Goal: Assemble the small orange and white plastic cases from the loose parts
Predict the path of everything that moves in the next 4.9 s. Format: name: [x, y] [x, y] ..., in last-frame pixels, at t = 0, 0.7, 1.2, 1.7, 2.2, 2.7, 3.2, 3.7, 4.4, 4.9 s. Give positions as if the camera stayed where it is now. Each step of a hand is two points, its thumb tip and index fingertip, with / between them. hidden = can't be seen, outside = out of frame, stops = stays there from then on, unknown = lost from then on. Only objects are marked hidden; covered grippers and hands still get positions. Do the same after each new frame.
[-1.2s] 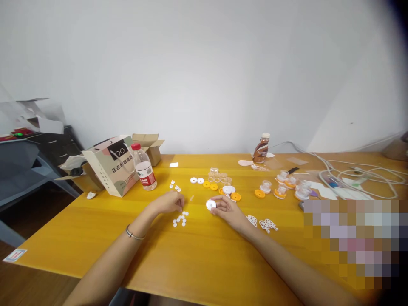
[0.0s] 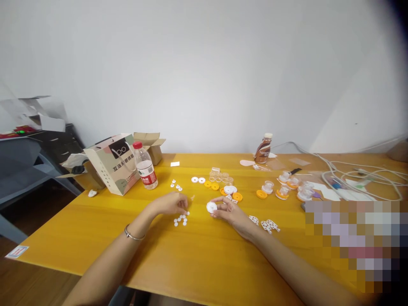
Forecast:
white round gear base: [212, 207] [212, 208] [212, 211] [210, 216] [209, 215] [212, 209] [210, 216] [210, 217] [217, 200] [217, 203]
orange round lid: [224, 192] [224, 192] [224, 192] [224, 192] [224, 192] [224, 192] [227, 192] [227, 193] [210, 195] [213, 199]
tiny white gear: [185, 213] [191, 206] [205, 206] [211, 212] [210, 212] hidden hidden hidden hidden hidden
left hand: [188, 213]/[188, 209] [191, 202]/[192, 204] [205, 206]/[207, 204] [211, 211]/[212, 212] [212, 211]/[207, 210] [211, 188]/[214, 187] [225, 194]/[224, 192] [228, 195]/[225, 192] [209, 198]/[212, 189] [214, 203]/[213, 196]
right hand: [215, 211]/[213, 202] [214, 212]/[213, 203] [212, 213]/[212, 206] [210, 217]/[214, 207] [210, 217]/[213, 208] [213, 214]/[214, 204] [213, 223]/[211, 211] [214, 223]/[211, 211] [217, 204]/[219, 195] [216, 206]/[216, 198]

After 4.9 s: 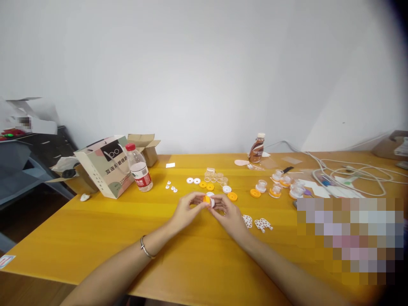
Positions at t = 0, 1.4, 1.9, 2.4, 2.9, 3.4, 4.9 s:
white round gear base: [211, 203] [205, 212] [208, 231] stops
orange round lid: [207, 200] [205, 207] [208, 227] stops
white perforated plastic frame: hidden hidden [220, 206] [220, 203] [203, 206] [207, 203] [225, 190]
white perforated plastic plate: hidden hidden hidden [232, 209] [226, 199] [211, 203] [227, 191]
left hand: [208, 204]/[207, 197] [208, 213]/[209, 206] [214, 223]/[218, 212] [217, 207]/[218, 209] [204, 208]/[203, 205] [208, 205]/[210, 199] [219, 206]/[221, 206]
right hand: [209, 207]/[210, 199] [208, 214]/[207, 209] [246, 218]/[244, 209] [230, 214]/[229, 209] [228, 201]/[225, 200] [213, 204]/[213, 200] [223, 192]/[227, 188]

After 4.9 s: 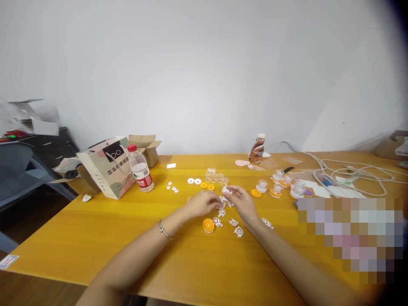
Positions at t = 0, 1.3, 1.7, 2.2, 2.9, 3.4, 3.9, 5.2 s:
white round gear base: [208, 230] [208, 230] [208, 230] [208, 230] [208, 230] [208, 230] [209, 230] [218, 202]
orange round lid: [208, 225] [208, 225] [208, 225] [208, 225] [208, 225] [208, 225] [209, 227] [217, 200]
white perforated plastic frame: [226, 190] [213, 202] [212, 200] [212, 202] [213, 202] [211, 197] [208, 222] [213, 196]
white perforated plastic plate: [228, 191] [215, 202] [215, 201] [214, 201] [214, 202] [212, 197] [208, 222] [214, 197]
left hand: [220, 205]/[222, 206] [211, 201]/[211, 196] [211, 200]/[212, 196] [213, 203]/[216, 198] [213, 205]/[217, 199] [211, 199]/[211, 196] [210, 225]/[215, 225] [203, 185]/[204, 180]
right hand: [224, 192]/[227, 188] [214, 205]/[213, 199] [215, 204]/[214, 198] [215, 204]/[213, 196] [215, 203]/[214, 197] [215, 204]/[218, 196] [212, 230]/[208, 222] [214, 204]/[212, 198]

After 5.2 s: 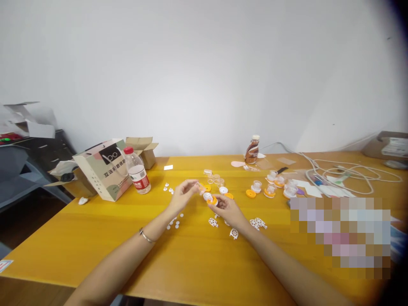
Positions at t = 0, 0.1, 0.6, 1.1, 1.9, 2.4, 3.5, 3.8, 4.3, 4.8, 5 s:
white round gear base: [213, 202] [213, 203] [213, 207] [208, 213] [207, 211] [208, 210] [206, 216] [208, 211] stops
orange round lid: [212, 201] [212, 202] [212, 206] [207, 210] [207, 208] [208, 208] [206, 214] [207, 208] stops
white perforated plastic frame: [208, 197] [208, 198] [208, 205] [205, 204] [204, 203] [205, 201] [203, 207] [204, 202] stops
clear plastic cap: [200, 187] [199, 192] [206, 203] stops
left hand: [198, 186]/[199, 181] [202, 195]/[202, 188] [206, 206]/[205, 200] [203, 203]/[209, 193] [205, 202]/[206, 195] [202, 199]/[205, 191] [203, 203]/[207, 198] [201, 198]/[205, 193] [204, 202]/[200, 198] stops
right hand: [209, 205]/[207, 199] [208, 206]/[206, 200] [208, 211]/[206, 204] [207, 208]/[208, 216] [205, 209]/[208, 216] [206, 206]/[207, 214] [207, 210]/[205, 217] [206, 209]/[207, 217] [203, 211]/[204, 213] stops

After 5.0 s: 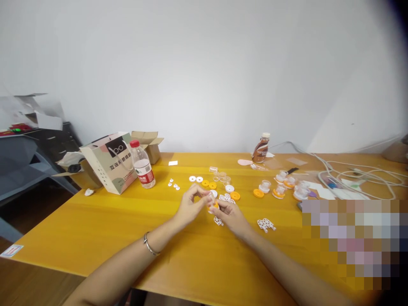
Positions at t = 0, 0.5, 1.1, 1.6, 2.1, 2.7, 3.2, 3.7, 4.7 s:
white round gear base: [214, 209] [214, 208] [216, 209] [217, 210] [217, 209] [256, 193] [279, 199] hidden hidden
orange round lid: [215, 207] [215, 206] [214, 208] [215, 209] [216, 208] [256, 190] [279, 197] hidden hidden
white perforated plastic frame: [212, 200] [211, 200] [208, 205] [209, 205] [210, 205] [252, 181] hidden hidden hidden
clear plastic cap: [211, 201] [211, 199] [206, 204] [208, 205] [209, 205] [251, 180] [279, 191] hidden hidden
small white gear: [178, 188] [178, 188] [178, 188] [178, 188] [178, 188] [178, 188] [178, 188] [178, 192] [205, 220]
left hand: [210, 197]/[207, 196] [210, 199]/[208, 193] [207, 210]/[212, 193] [206, 208]/[215, 201] [208, 205]/[214, 200] [181, 178]/[188, 172] [173, 184]/[176, 184] [177, 183]/[179, 185] [198, 184]/[197, 181]
right hand: [211, 207]/[209, 209] [212, 207]/[211, 210] [209, 213]/[208, 213] [211, 211]/[207, 207] [212, 213]/[209, 212] [248, 183]/[250, 180] [277, 195]/[284, 194] unknown

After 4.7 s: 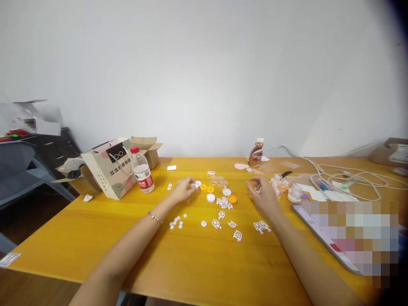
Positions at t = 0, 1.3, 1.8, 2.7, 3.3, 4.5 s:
white plastic disc: [192, 184] [202, 220] [204, 220] [204, 221] [204, 208] [206, 208]
tiny white gear: hidden hidden hidden hidden [184, 215] [204, 208]
left hand: [196, 189]/[195, 186] [189, 199]/[187, 202] [203, 219]/[202, 218] [203, 220]/[203, 221] [194, 208]/[195, 206] [203, 211]/[203, 211]
right hand: [247, 182]/[250, 180] [204, 226]/[202, 217] [204, 225]/[202, 215] [204, 225]/[202, 216] [204, 213]/[205, 204] [205, 213]/[206, 204]

